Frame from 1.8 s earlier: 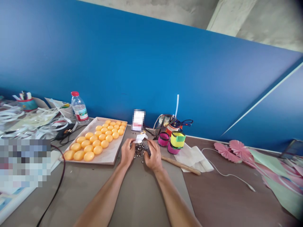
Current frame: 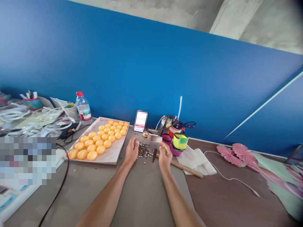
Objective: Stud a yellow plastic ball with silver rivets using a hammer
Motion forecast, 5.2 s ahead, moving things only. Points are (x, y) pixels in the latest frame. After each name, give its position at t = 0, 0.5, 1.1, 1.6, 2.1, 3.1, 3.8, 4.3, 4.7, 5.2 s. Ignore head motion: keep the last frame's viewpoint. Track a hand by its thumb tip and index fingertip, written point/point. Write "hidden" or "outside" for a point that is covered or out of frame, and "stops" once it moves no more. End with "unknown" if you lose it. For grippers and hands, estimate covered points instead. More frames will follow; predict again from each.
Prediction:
small white cardboard box: (155, 138) (155, 139) (155, 163) (157, 183) (181, 166) (179, 133) stops
wooden-handled hammer: (178, 165) (178, 165) (178, 165) (178, 165) (178, 165) (178, 165) (184, 168) (185, 172) stops
left hand: (137, 142)/(138, 137) (131, 139)/(133, 138) stops
right hand: (162, 147)/(161, 143) (163, 146)/(162, 143) (162, 155)/(161, 159) (154, 167)/(157, 175) (185, 160)/(187, 165) (177, 143)/(172, 142) (172, 162)/(167, 157) (166, 158)/(164, 150) (144, 149)/(149, 143) (146, 139)/(149, 132)

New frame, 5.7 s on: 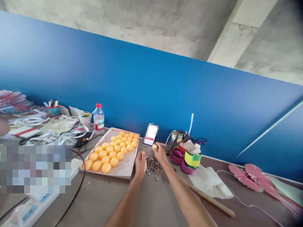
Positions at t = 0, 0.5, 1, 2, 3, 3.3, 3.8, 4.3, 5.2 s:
yellow ball with silver studs: (155, 147) (163, 161) (167, 162) (154, 158) (157, 160) (158, 160) (158, 161) (159, 162) (160, 163)
left hand: (144, 152)/(146, 154) (148, 153)/(148, 153) (163, 165)/(161, 156) (155, 160)/(152, 152) (157, 163)/(156, 155) (157, 163)/(156, 155) (157, 163)/(157, 156) (158, 165)/(158, 157) (158, 166)/(161, 159)
right hand: (155, 148)/(155, 143) (163, 164)/(163, 155) (166, 165)/(166, 159) (160, 173)/(156, 169) (163, 169)/(160, 166) (162, 167)/(159, 166) (162, 167)/(159, 166) (167, 164)/(165, 162) (164, 166)/(163, 168)

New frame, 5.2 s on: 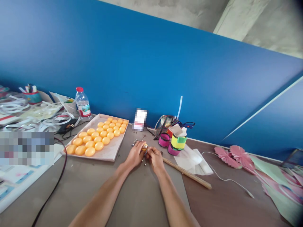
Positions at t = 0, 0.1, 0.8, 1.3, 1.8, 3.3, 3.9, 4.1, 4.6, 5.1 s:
right hand: (148, 149)/(148, 151) (148, 149)/(148, 151) (148, 150)/(149, 152) (149, 149)/(150, 147) (149, 149)/(150, 149) (148, 150)/(150, 151) (151, 148)/(151, 150) (152, 148)/(151, 149) (149, 149)/(148, 149) (145, 157)/(142, 154)

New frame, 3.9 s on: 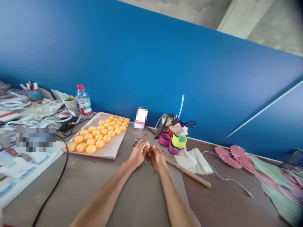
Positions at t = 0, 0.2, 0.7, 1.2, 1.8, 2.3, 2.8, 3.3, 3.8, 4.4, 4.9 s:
yellow ball with silver studs: (147, 146) (145, 145) (144, 143) (143, 143) (142, 142) (141, 140) (142, 140) (141, 140) (140, 141) (143, 141) (145, 142)
left hand: (145, 150)/(149, 142) (146, 147)/(148, 140) (145, 145)/(147, 140) (144, 146)/(145, 138) (143, 145)/(143, 138) (139, 138)/(141, 136) (139, 138)/(142, 137) (139, 138)/(140, 137) (139, 137)/(141, 136) (141, 139)/(143, 137) (144, 141)/(145, 139)
right hand: (152, 147)/(152, 149) (153, 147)/(152, 147) (150, 148)/(149, 148) (145, 155)/(143, 152) (145, 154)/(142, 152) (146, 154)/(143, 150) (147, 154)/(144, 152) (148, 152)/(145, 152) (149, 151)/(148, 150) (151, 146)/(152, 147) (150, 147)/(149, 147)

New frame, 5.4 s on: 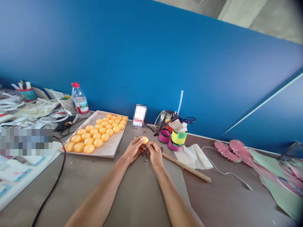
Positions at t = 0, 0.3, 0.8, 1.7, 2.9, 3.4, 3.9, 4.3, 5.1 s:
left hand: (144, 139)/(145, 138) (144, 140)/(146, 139) (145, 141)/(145, 140) (139, 135)/(143, 140) (138, 135)/(143, 139) (138, 135)/(144, 140) (142, 138)/(145, 138) (144, 139)/(146, 139) (145, 140)/(146, 139)

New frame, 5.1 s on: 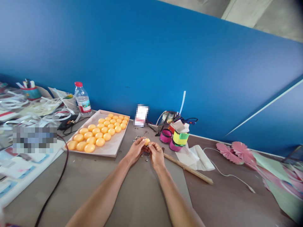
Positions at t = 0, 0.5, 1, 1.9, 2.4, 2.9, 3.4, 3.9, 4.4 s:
wooden-handled hammer: (187, 168) (187, 168) (187, 168) (187, 168) (183, 168) (170, 165) (152, 162) (155, 162) (155, 164)
yellow ball with silver studs: (147, 142) (147, 142) (145, 140) (139, 139) stops
left hand: (146, 140)/(148, 139) (147, 141)/(148, 139) (144, 138)/(146, 139) (140, 136)/(142, 136) (135, 134)/(141, 135) (134, 133)/(139, 138) (131, 131)/(137, 138) (135, 132)/(140, 134) (136, 133)/(140, 135)

